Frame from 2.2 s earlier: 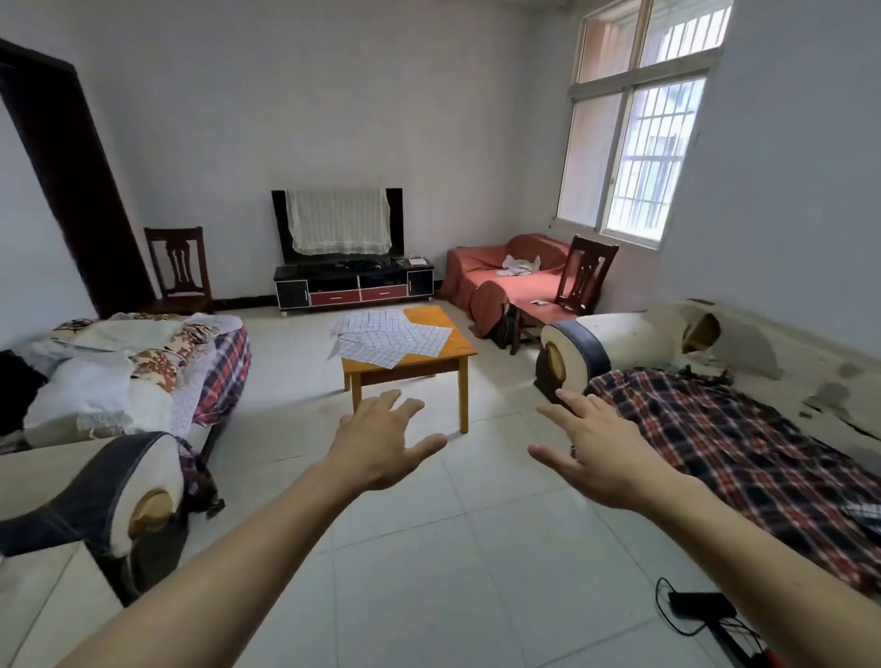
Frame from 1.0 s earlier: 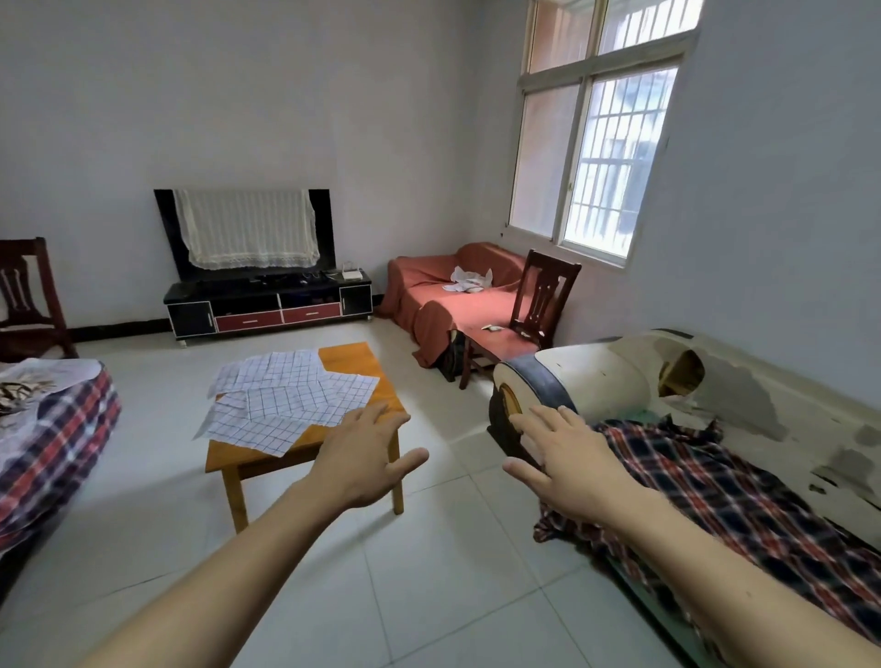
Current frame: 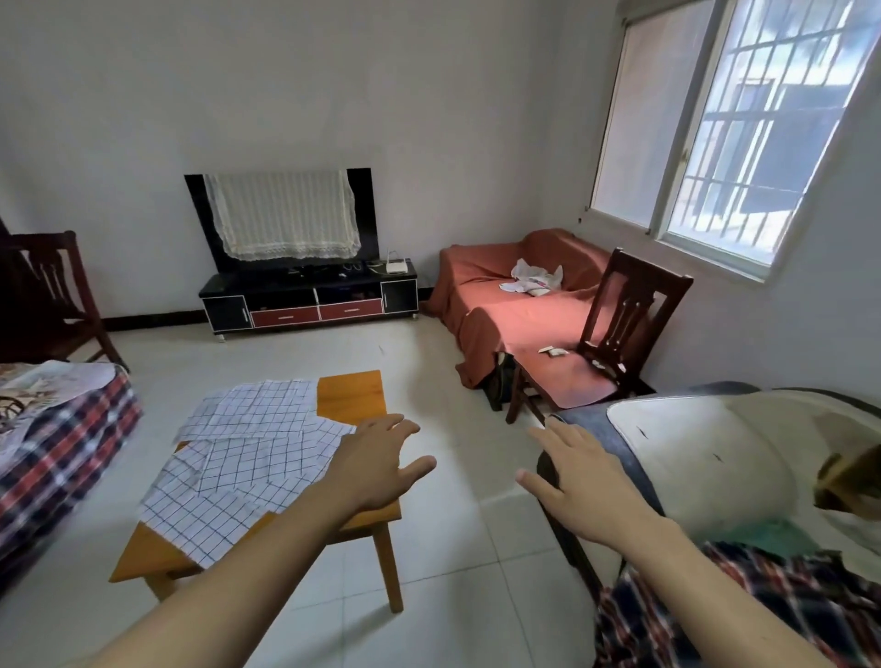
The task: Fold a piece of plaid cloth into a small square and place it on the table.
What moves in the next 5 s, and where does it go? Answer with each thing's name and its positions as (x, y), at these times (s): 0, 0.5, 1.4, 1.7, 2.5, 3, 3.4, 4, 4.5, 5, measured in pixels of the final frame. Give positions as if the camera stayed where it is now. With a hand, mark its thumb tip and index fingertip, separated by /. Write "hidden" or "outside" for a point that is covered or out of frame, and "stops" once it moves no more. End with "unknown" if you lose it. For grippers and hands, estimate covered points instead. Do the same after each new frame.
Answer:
left hand: (434, 456)/(418, 423) (453, 347)/(441, 338) (426, 274)/(414, 274) (401, 273)/(387, 274) (311, 299)/(294, 307) (309, 326)/(296, 334) (319, 370)/(307, 376) (309, 412)/(298, 412) (310, 420)/(295, 418) (303, 419)/(301, 415)
right hand: (519, 470)/(531, 434) (503, 341)/(507, 321) (463, 261)/(461, 253) (431, 257)/(425, 250) (331, 276)/(318, 274) (315, 302)/(301, 306) (316, 337)/(304, 341) (317, 385)/(302, 387) stops

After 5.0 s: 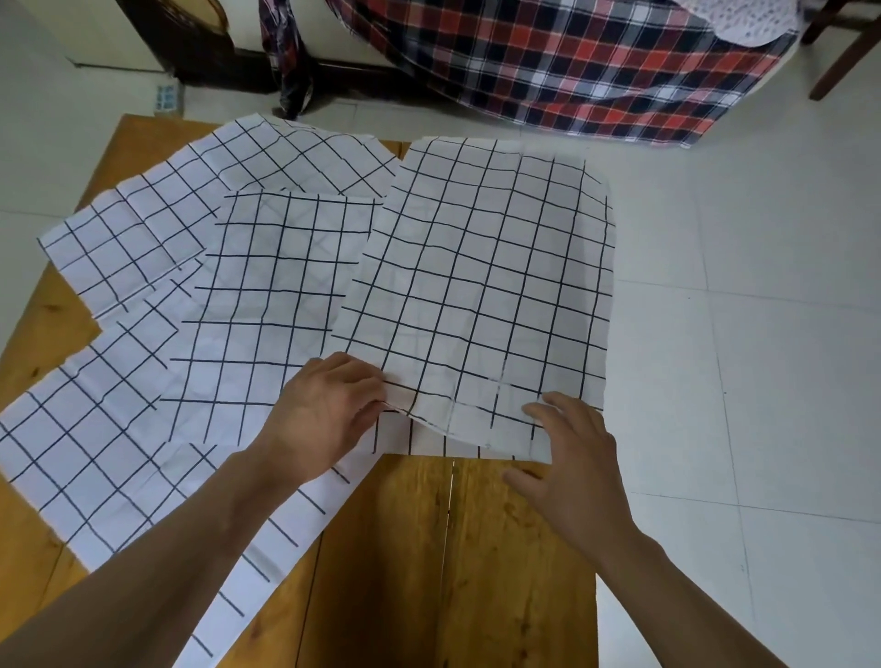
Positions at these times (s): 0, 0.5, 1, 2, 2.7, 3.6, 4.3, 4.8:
white grid-pattern cloth: (482, 289) (454, 297) (472, 418) (434, 571) (420, 515) (432, 505) (426, 499) (430, 495)
left hand: (373, 412)/(377, 406) (339, 423)/(339, 425) outside outside (293, 424)/(286, 442) (312, 400)/(291, 391) (291, 558)/(278, 528) (269, 656)/(235, 590)
right hand: (499, 468)/(520, 407) (539, 464)/(523, 437) (683, 608)/(665, 609) (677, 618)/(663, 596) (546, 431)/(541, 420) (530, 419)/(540, 385) (522, 529)/(521, 501) (554, 664)/(538, 632)

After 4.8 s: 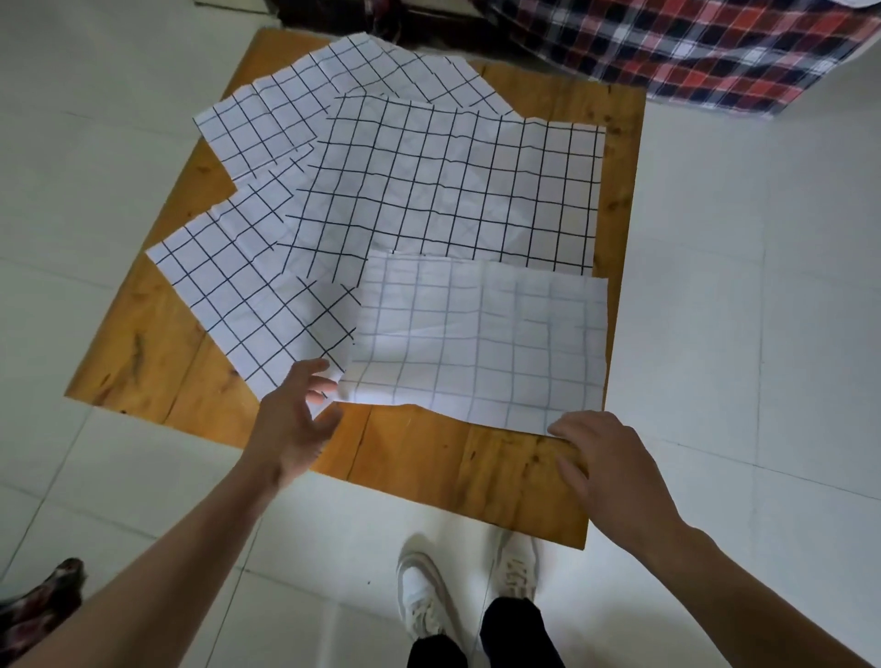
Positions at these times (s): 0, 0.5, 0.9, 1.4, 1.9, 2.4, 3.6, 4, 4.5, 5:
left hand: (348, 411)/(328, 365) (344, 405)/(321, 362) (348, 409)/(329, 370) (354, 407)/(330, 362) (347, 406)/(328, 361) (359, 403)/(354, 374) (398, 427)/(400, 382) (371, 445)/(394, 391) (384, 409)/(387, 403) (448, 423)/(439, 420)
right hand: (558, 454)/(549, 434) (525, 455)/(526, 422) (524, 457)/(526, 424) (523, 455)/(528, 423) (525, 455)/(528, 424) (528, 438)/(529, 411) (527, 415)/(530, 371) (492, 421)/(501, 376) (484, 418)/(498, 375) (469, 421)/(466, 413)

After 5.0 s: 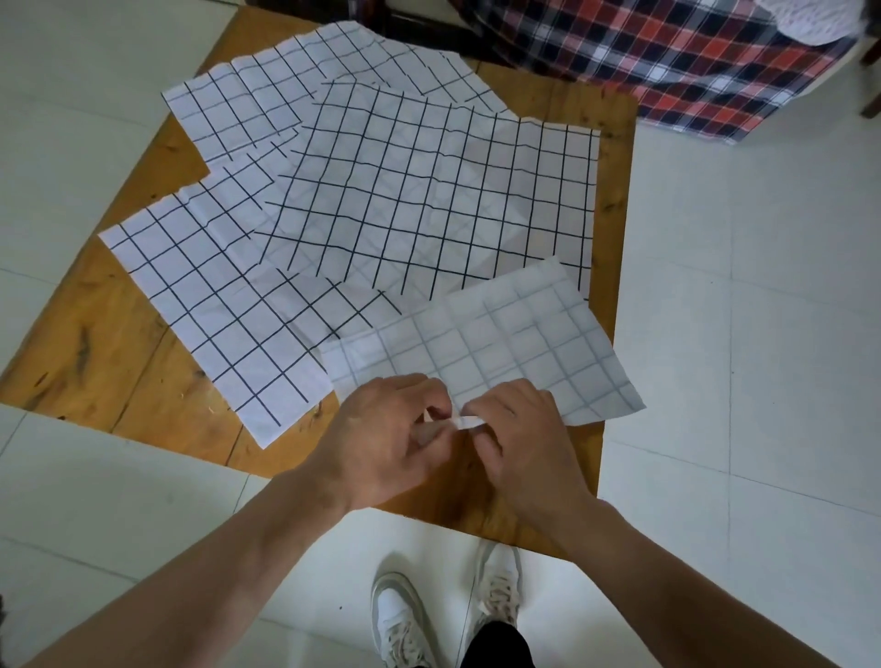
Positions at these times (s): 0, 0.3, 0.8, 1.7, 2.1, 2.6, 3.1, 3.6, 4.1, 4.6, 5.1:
white grid-pattern cloth: (482, 351) (501, 360) (436, 371) (496, 387) (481, 404) (484, 402) (481, 383) (488, 337) stops
left hand: (454, 426)/(442, 423) (407, 436)/(408, 400) (309, 415)/(330, 388) (391, 499)/(409, 478) (369, 450)/(377, 409) (413, 468)/(410, 413) (400, 366)/(402, 385) (407, 340)/(391, 366) (422, 346)/(399, 353) (414, 344)/(393, 331) (408, 363)/(409, 352)
right hand: (472, 425)/(467, 416) (516, 417)/(495, 406) (491, 378)/(476, 373) (558, 452)/(543, 422) (553, 450)/(534, 431) (554, 453)/(556, 417) (571, 416)/(565, 393) (569, 368)/(572, 392) (569, 356)/(574, 382) (564, 359)/(576, 375) (530, 396)/(530, 345)

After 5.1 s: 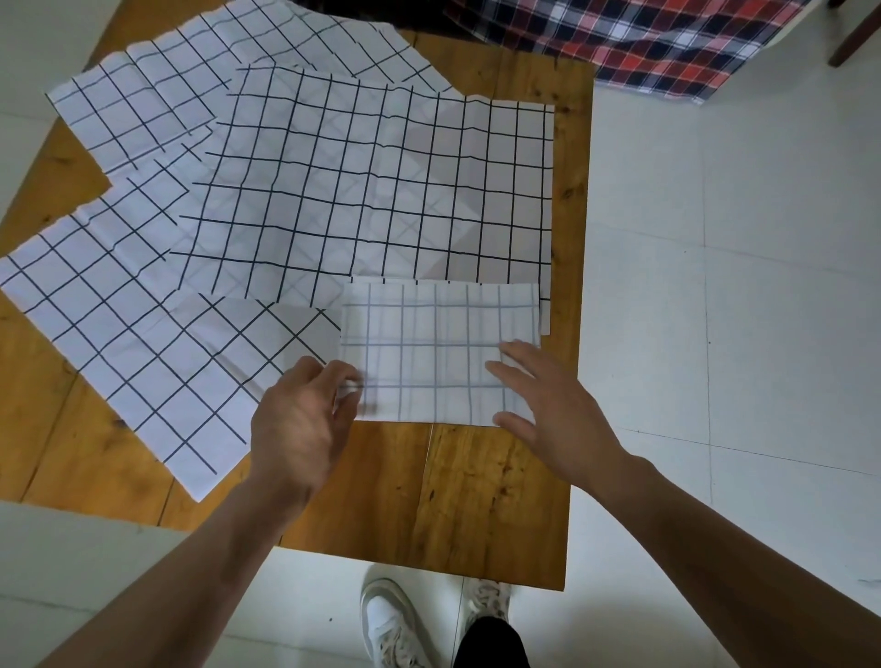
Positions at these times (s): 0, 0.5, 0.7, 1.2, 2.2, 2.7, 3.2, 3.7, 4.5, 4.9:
white grid-pattern cloth: (438, 353) (438, 352) (438, 352) (439, 353) (441, 351) (441, 351) (453, 347) (454, 375) (426, 419) (423, 405)
left hand: (354, 390)/(356, 377) (475, 415)/(476, 372) (439, 421)/(441, 358) (342, 435)/(367, 365) (399, 426)/(409, 356) (352, 410)/(376, 370) (407, 408)/(403, 403) (358, 426)/(363, 415) (372, 532)/(396, 494) (373, 486)/(374, 464)
right hand: (491, 414)/(489, 357) (495, 414)/(502, 343) (497, 414)/(505, 341) (494, 411)/(504, 335) (454, 410)/(462, 332) (452, 414)/(465, 334) (438, 420)/(433, 389) (488, 417)/(462, 393) (501, 463)/(491, 421) (500, 454)/(494, 419)

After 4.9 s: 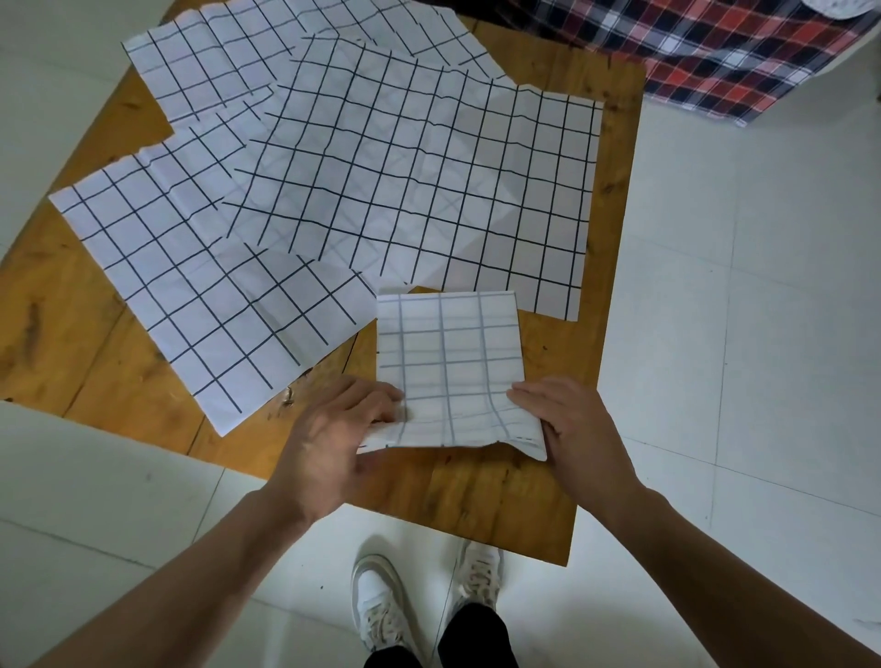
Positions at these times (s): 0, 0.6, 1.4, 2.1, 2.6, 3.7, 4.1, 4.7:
white grid-pattern cloth: (450, 372) (452, 345) (451, 340) (453, 341) (452, 340) (455, 342) stops
left hand: (396, 441)/(398, 421) (405, 370)/(386, 358) (398, 363)/(367, 324) (405, 363)/(407, 358) (407, 351)/(411, 353) (402, 385)/(424, 342) (423, 388)/(439, 342) (384, 379)/(411, 346)
right hand: (518, 429)/(516, 395) (528, 368)/(524, 367) (517, 362)/(526, 352) (522, 381)/(508, 326) (476, 371)/(483, 302) (522, 362)/(519, 317) (510, 374)/(501, 326) (503, 373)/(500, 318)

